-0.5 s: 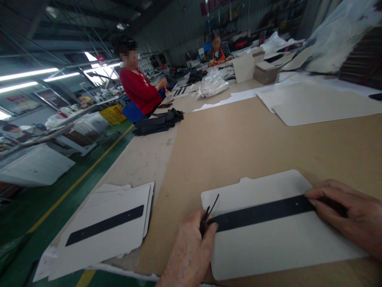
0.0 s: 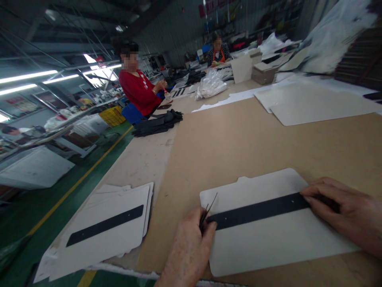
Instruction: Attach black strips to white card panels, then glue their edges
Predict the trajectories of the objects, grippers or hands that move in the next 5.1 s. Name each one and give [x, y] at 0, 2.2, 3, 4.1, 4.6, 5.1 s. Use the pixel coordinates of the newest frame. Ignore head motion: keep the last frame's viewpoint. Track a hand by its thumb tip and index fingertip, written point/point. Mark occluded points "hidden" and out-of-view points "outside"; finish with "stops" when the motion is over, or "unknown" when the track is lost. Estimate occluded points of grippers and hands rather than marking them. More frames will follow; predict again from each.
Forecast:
white card panel: [269, 220] [66, 254] [96, 246] [100, 239] [97, 238] [93, 237]
black strip: [259, 210] [96, 224] [106, 230] [111, 225] [108, 224] [105, 222]
black strip: [208, 212] outside [45, 270] [64, 261] hidden hidden
black strip: [204, 217] outside [40, 275] [60, 265] hidden hidden
left hand: [210, 223]/[212, 219] [13, 256]/[48, 233] outside/[61, 252] [72, 279]/[73, 249] unknown
right hand: [309, 198]/[302, 198] [151, 222]/[128, 227] [159, 231]/[139, 225] [146, 254]/[142, 220] unknown

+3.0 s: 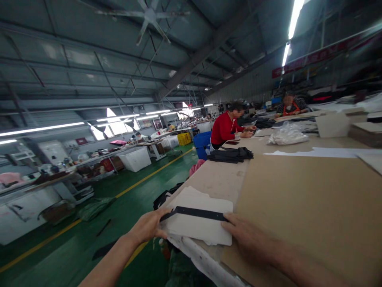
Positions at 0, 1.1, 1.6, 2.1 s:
right hand: [240, 237]/[222, 223] [231, 249]/[225, 221] unknown

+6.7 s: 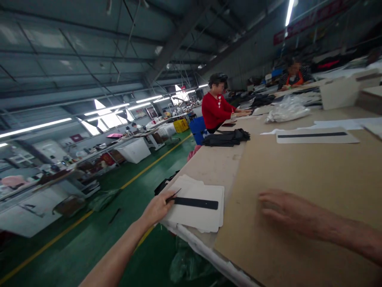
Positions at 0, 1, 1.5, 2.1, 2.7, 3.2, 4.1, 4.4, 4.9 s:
white card panel: [194, 207] [188, 205] [235, 174] [291, 137] [303, 135] [302, 134] [311, 133] stops
black strip: [194, 203] [188, 201] [234, 172] [291, 138] [304, 135] [302, 134] [308, 134] stops
white card panel: [375, 129] [375, 129] [375, 129] [375, 129] [375, 129] [375, 129] outside outside outside
black strip: [172, 197] [172, 211] [198, 178] [227, 141] [248, 150] [247, 149] [343, 139] outside outside
black strip: [170, 199] [171, 212] [195, 179] [223, 142] [244, 151] [242, 150] [338, 141] outside outside
left hand: [174, 199]/[179, 194] [174, 220]/[178, 206] unknown
right hand: [262, 207]/[261, 202] [211, 216]/[212, 217] unknown

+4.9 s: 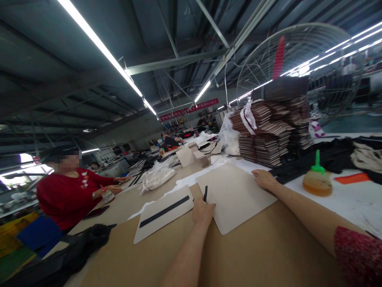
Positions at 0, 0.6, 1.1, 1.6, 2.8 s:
white card panel: [238, 197] outside hidden hidden hidden
black strip: [205, 194] outside hidden hidden hidden
black strip: [205, 197] outside hidden hidden hidden
left hand: [214, 204]/[207, 202] outside unknown
right hand: [250, 178]/[251, 175] [320, 284]/[289, 258] unknown

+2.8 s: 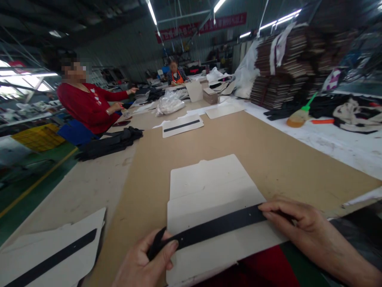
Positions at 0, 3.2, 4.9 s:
white card panel: [222, 231] [222, 231] [218, 222]
black strip: [218, 226] [219, 218] [218, 217]
black strip: [156, 243] [167, 226] [189, 250]
left hand: [176, 235]/[171, 244] [178, 232]/[173, 238] [173, 261]/[190, 228]

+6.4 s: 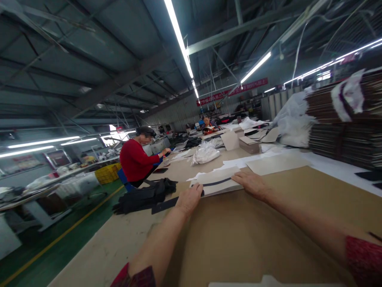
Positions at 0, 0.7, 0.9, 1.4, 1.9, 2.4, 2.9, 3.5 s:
white card panel: [218, 184] [224, 188] stops
white card panel: [263, 283] [263, 283] outside hidden hidden hidden hidden hidden
black strip: [218, 182] [224, 190] stops
black strip: [167, 205] [209, 248] outside hidden hidden hidden hidden outside
left hand: [200, 197]/[203, 188] [206, 255]/[206, 247] outside unknown
right hand: [243, 182]/[232, 182] [294, 249]/[270, 226] outside unknown

